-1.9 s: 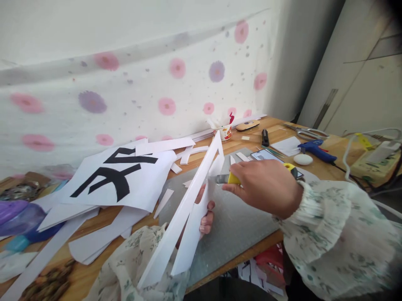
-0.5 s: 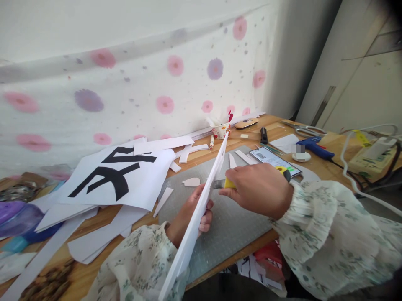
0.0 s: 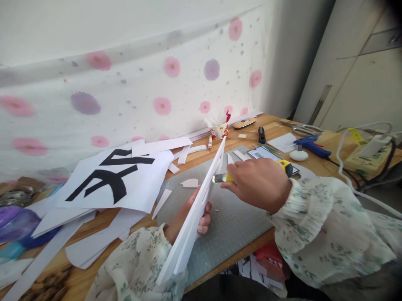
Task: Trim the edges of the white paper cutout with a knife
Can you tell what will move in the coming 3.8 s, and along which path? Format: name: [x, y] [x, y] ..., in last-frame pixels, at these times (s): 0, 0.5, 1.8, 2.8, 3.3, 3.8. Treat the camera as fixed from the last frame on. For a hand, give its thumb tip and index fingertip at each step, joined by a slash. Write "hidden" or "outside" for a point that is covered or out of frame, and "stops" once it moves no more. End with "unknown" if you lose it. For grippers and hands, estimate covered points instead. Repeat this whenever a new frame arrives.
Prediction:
white paper cutout: [195, 211] [183, 202] [188, 208] [170, 204] [176, 206] [177, 209]
yellow utility knife: [248, 174] [246, 172] [228, 187] [235, 195] [229, 196] [233, 210]
left hand: [208, 198]/[208, 191] [202, 190]/[209, 211] unknown
right hand: [224, 180]/[238, 176] [228, 175]/[241, 174] [207, 180]/[218, 183] [223, 188]/[217, 170] [217, 191]/[212, 185] [217, 201]/[216, 205]

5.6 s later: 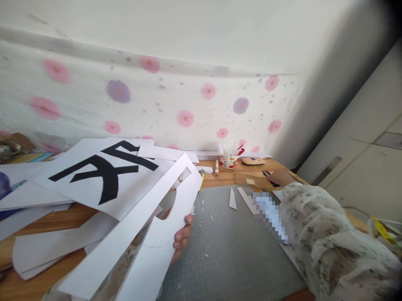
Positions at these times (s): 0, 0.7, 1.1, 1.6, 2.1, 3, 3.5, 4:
white paper cutout: hidden [162, 235] [163, 237] [165, 239] [167, 242] [171, 246] hidden hidden
black utility knife: hidden [227, 245] [224, 239] [224, 245] [228, 245] [230, 246] [228, 250] [226, 269]

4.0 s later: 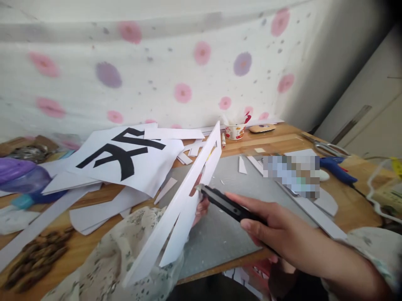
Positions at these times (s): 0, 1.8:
black utility knife: [236, 211] [313, 175]
right hand: [239, 220]/[223, 194] [313, 183]/[310, 179]

